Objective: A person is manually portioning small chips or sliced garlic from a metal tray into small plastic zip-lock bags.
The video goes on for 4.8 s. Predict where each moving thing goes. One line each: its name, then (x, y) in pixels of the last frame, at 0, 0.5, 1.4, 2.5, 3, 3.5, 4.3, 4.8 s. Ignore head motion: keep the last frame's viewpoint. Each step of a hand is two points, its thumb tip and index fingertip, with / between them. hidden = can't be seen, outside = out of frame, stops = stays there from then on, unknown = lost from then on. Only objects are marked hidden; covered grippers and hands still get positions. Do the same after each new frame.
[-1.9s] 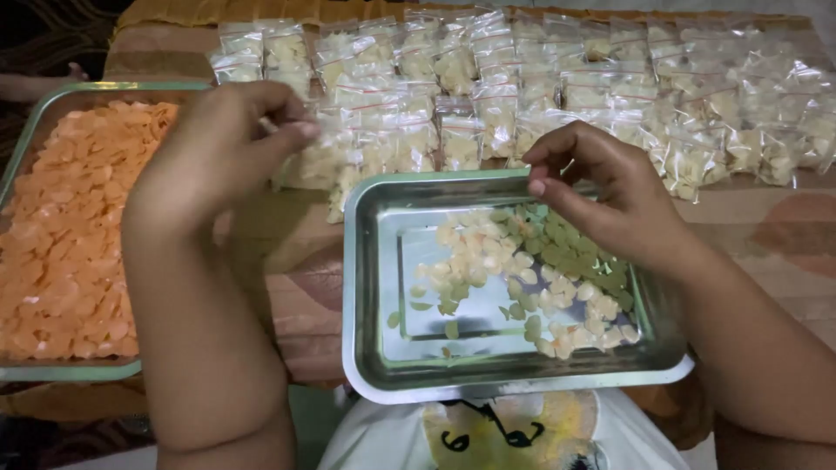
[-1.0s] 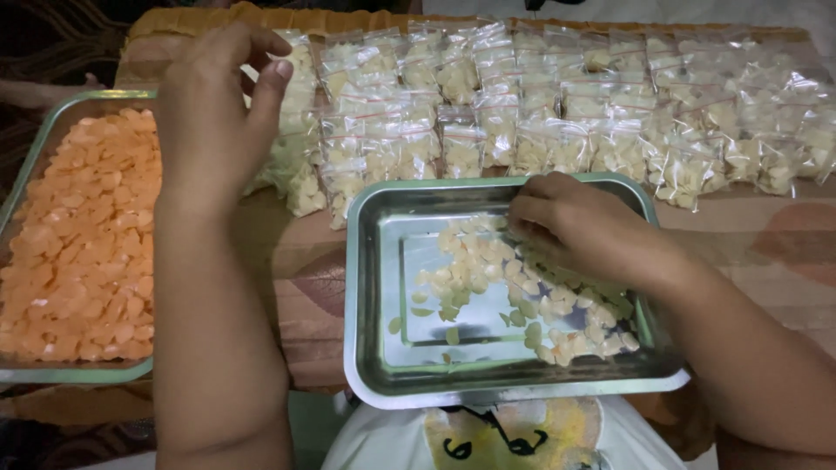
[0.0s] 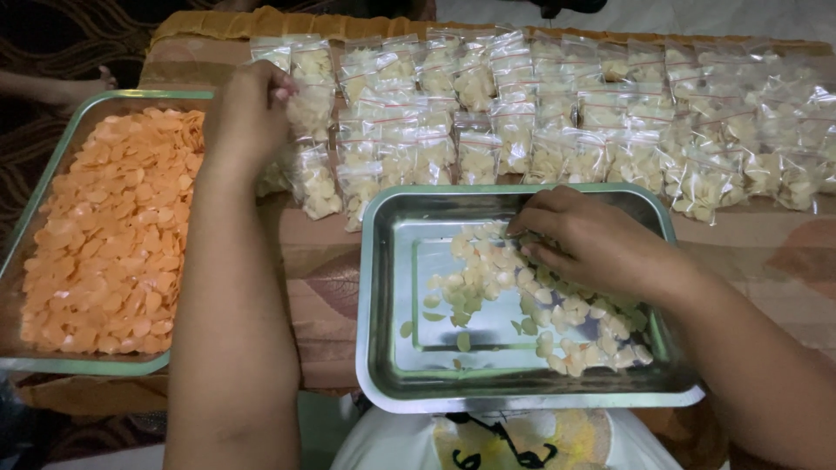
small zip-lock bag of pale chips: (311, 110) (312, 113) (327, 96) (563, 219) (581, 237) (566, 227) (542, 239) (516, 198)
left hand: (273, 90)/(290, 99) (262, 112)/(297, 84) (343, 35)/(334, 55) (560, 199)/(552, 196) (546, 187)/(587, 212) (553, 189)/(577, 184) (545, 190)/(571, 225) (515, 148)/(539, 165)
right hand: (529, 251)/(513, 235) (529, 253)/(514, 235) (529, 254)/(512, 234) (551, 200)/(552, 197) (580, 202)/(570, 207) (568, 195)/(557, 197) (550, 219)/(543, 215) (566, 308)/(548, 224)

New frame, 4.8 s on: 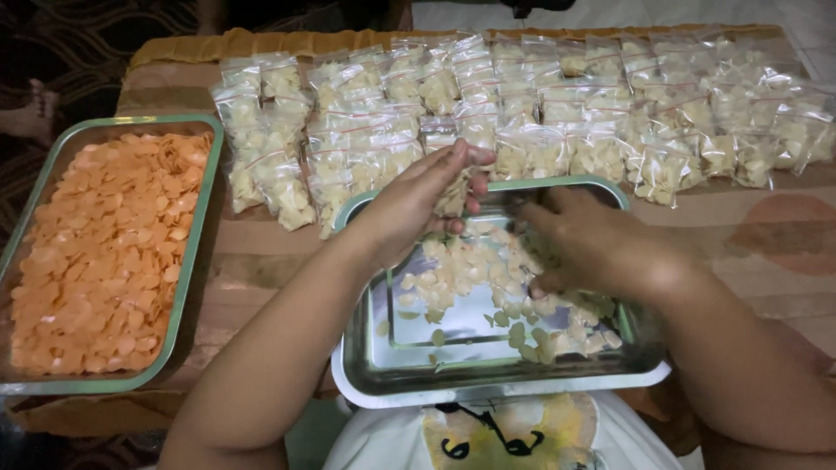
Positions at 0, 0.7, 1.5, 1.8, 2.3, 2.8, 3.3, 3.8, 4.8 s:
small zip-lock bag of pale chips: (456, 191) (439, 176) (438, 180) (460, 213) (482, 237) (483, 240) (483, 242) (456, 198) (474, 226)
left hand: (463, 145)/(495, 160) (438, 134)/(474, 135) (437, 139)/(475, 137) (472, 179)/(505, 168) (491, 232)/(519, 227) (494, 232)/(514, 233) (493, 236)/(525, 225) (464, 167)/(487, 166) (487, 211)/(513, 204)
right hand: (537, 295)/(516, 216) (506, 253)/(484, 250) (446, 308)/(437, 306) (519, 218)/(517, 218) (515, 209)/(504, 202) (515, 216)/(498, 209) (492, 195)/(491, 190) (536, 300)/(499, 256) (551, 225)/(542, 227)

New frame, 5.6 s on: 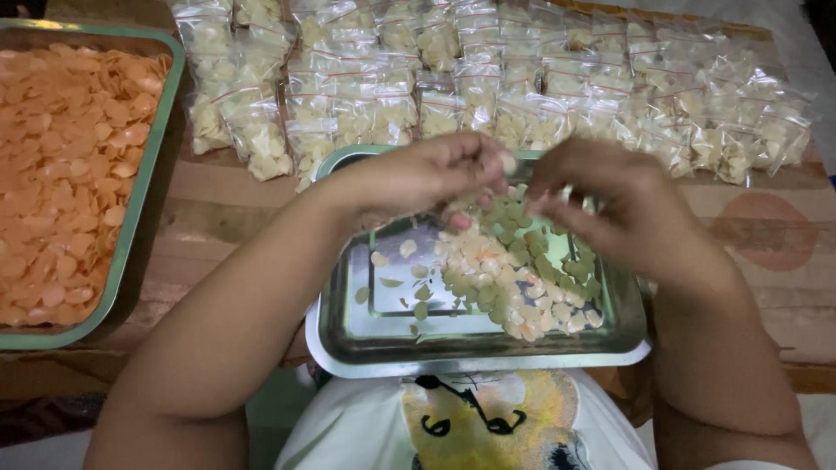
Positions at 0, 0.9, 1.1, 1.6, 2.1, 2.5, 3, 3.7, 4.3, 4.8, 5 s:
small zip-lock bag of pale chips: (478, 187) (473, 176) (480, 190) (489, 209) (490, 208) (490, 209) (474, 153) (499, 188) (480, 196) (486, 184) (489, 184)
left hand: (504, 169)/(513, 175) (495, 151)/(509, 151) (501, 170)/(518, 170) (504, 207)/(530, 188) (503, 198)/(506, 205) (505, 198)/(534, 175) (487, 132)/(518, 116) (500, 174)/(527, 185) (499, 165)/(524, 185) (503, 209)/(529, 175) (506, 200)/(527, 185)
right hand: (534, 200)/(532, 208) (490, 293)/(497, 303) (523, 244)/(501, 238) (528, 183)/(526, 162) (536, 170)/(525, 179) (540, 170)/(504, 158) (485, 271)/(454, 253) (549, 154)/(552, 151) (508, 189)/(503, 176) (510, 184)/(500, 173) (508, 175)/(512, 159)

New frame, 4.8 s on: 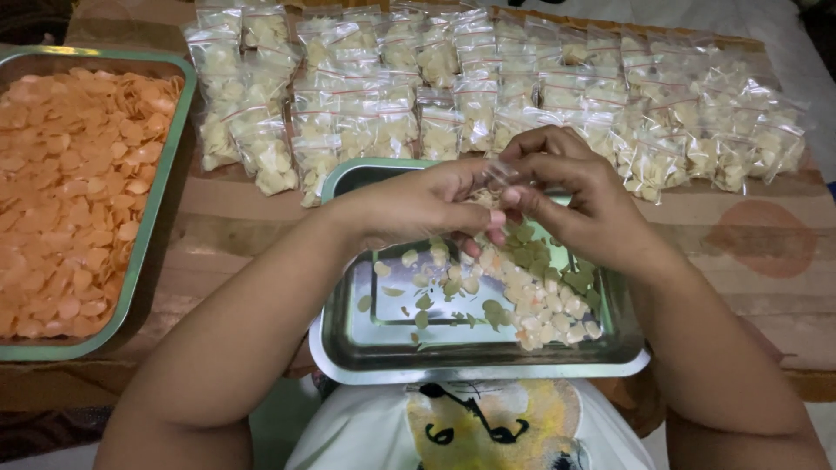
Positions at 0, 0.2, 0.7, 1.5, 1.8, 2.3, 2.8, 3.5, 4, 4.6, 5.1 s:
small zip-lock bag of pale chips: (485, 198) (487, 199) (491, 200) (772, 180) (765, 180) stops
small zip-lock bag of pale chips: (542, 40) (542, 40) (542, 40) (542, 40) (542, 40) (558, 38) (575, 36) (508, 201) (492, 205) (491, 207) (503, 223)
left hand: (502, 222)/(527, 189) (504, 213)/(525, 198) (503, 226)/(526, 195) (472, 127)/(482, 108) (458, 114)/(466, 105) (468, 125)/(477, 118) (468, 126)/(476, 118) (515, 193)/(510, 188) (490, 188)/(488, 193) (492, 193)/(493, 195) (507, 205)/(520, 197)
right hand: (508, 197)/(498, 188) (506, 190)/(510, 174) (507, 187)/(509, 181) (827, 168)/(786, 146) (693, 49)/(685, 47) (569, 30)/outside outside/(561, 4) (529, 177)/(527, 167) (527, 174)/(515, 184) (520, 189)/(510, 197) (513, 211)/(516, 212)

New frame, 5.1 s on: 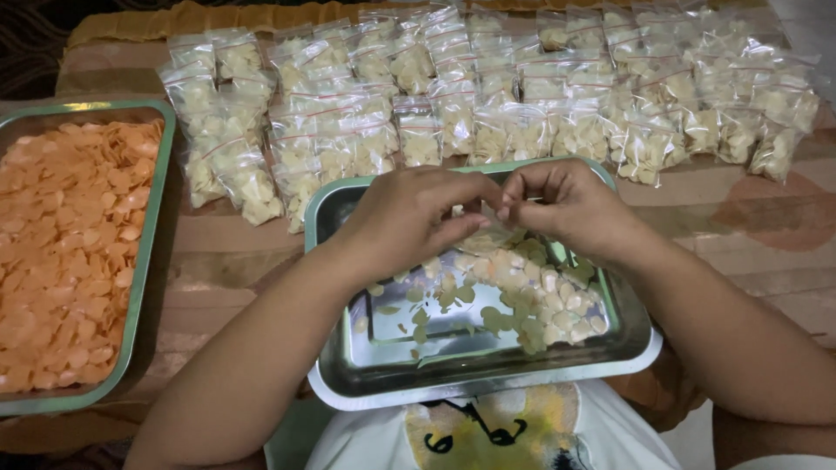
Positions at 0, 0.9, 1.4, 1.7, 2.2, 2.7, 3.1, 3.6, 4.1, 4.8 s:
small zip-lock bag of pale chips: (486, 231) (477, 237) (478, 233) (453, 228) (439, 225) (409, 188) stops
left hand: (484, 216)/(497, 206) (482, 208)/(476, 212) (461, 193)/(495, 204) (458, 183)/(517, 225) (461, 178)/(508, 221) (425, 127)/(483, 156) (424, 127)/(483, 157) (427, 132)/(481, 157) (431, 133)/(481, 159) (435, 135)/(481, 161)
right hand: (497, 217)/(500, 217) (504, 207)/(494, 215) (494, 224)/(494, 217) (496, 218)/(500, 204) (490, 206)/(485, 197) (543, 318)/(486, 237) (510, 248)/(491, 250) (539, 280)/(512, 210) (499, 245)/(486, 229) (559, 266)/(519, 205)

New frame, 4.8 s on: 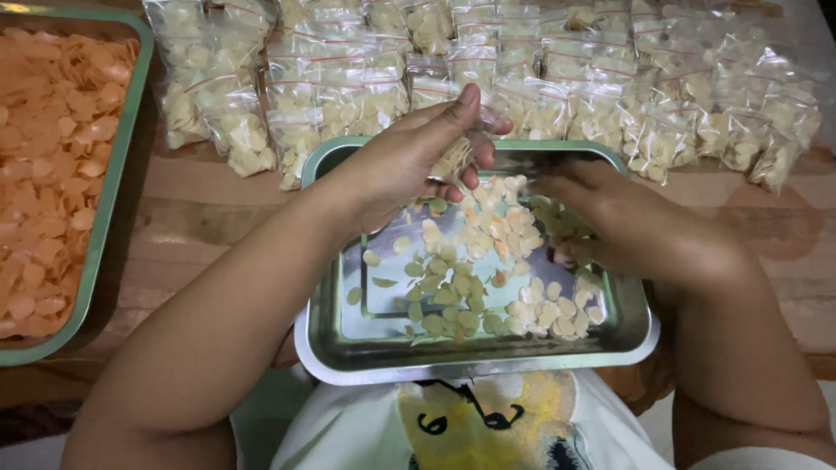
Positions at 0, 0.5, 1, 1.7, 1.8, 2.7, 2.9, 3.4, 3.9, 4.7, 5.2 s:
small zip-lock bag of pale chips: (458, 154) (459, 153) (459, 156) (467, 163) (471, 165) (494, 222) (487, 219) (485, 219) (485, 218) (484, 206) (488, 197)
handful of pale chips: hidden hidden hidden hidden hidden (561, 159) (554, 154) (547, 162) (547, 162) (512, 185) (505, 174)
left hand: (477, 95)/(510, 134) (478, 94)/(508, 135) (475, 99)/(507, 140) (478, 108)/(513, 139) (485, 117)/(519, 142) (515, 201)/(534, 220) (510, 197)/(521, 220) (507, 193)/(526, 212) (507, 192)/(530, 206) (505, 179)/(534, 197) (482, 147)/(539, 194)
right hand: (564, 255)/(530, 189) (551, 229)/(540, 211) (570, 308)/(557, 277) (542, 332)/(589, 334) (528, 290)/(526, 297) (573, 44)/(578, 123) (569, 44)/(567, 117) (572, 45)/(566, 120) (577, 42)/(565, 120) (649, 22)/(634, 115) (568, 152)/(562, 152)

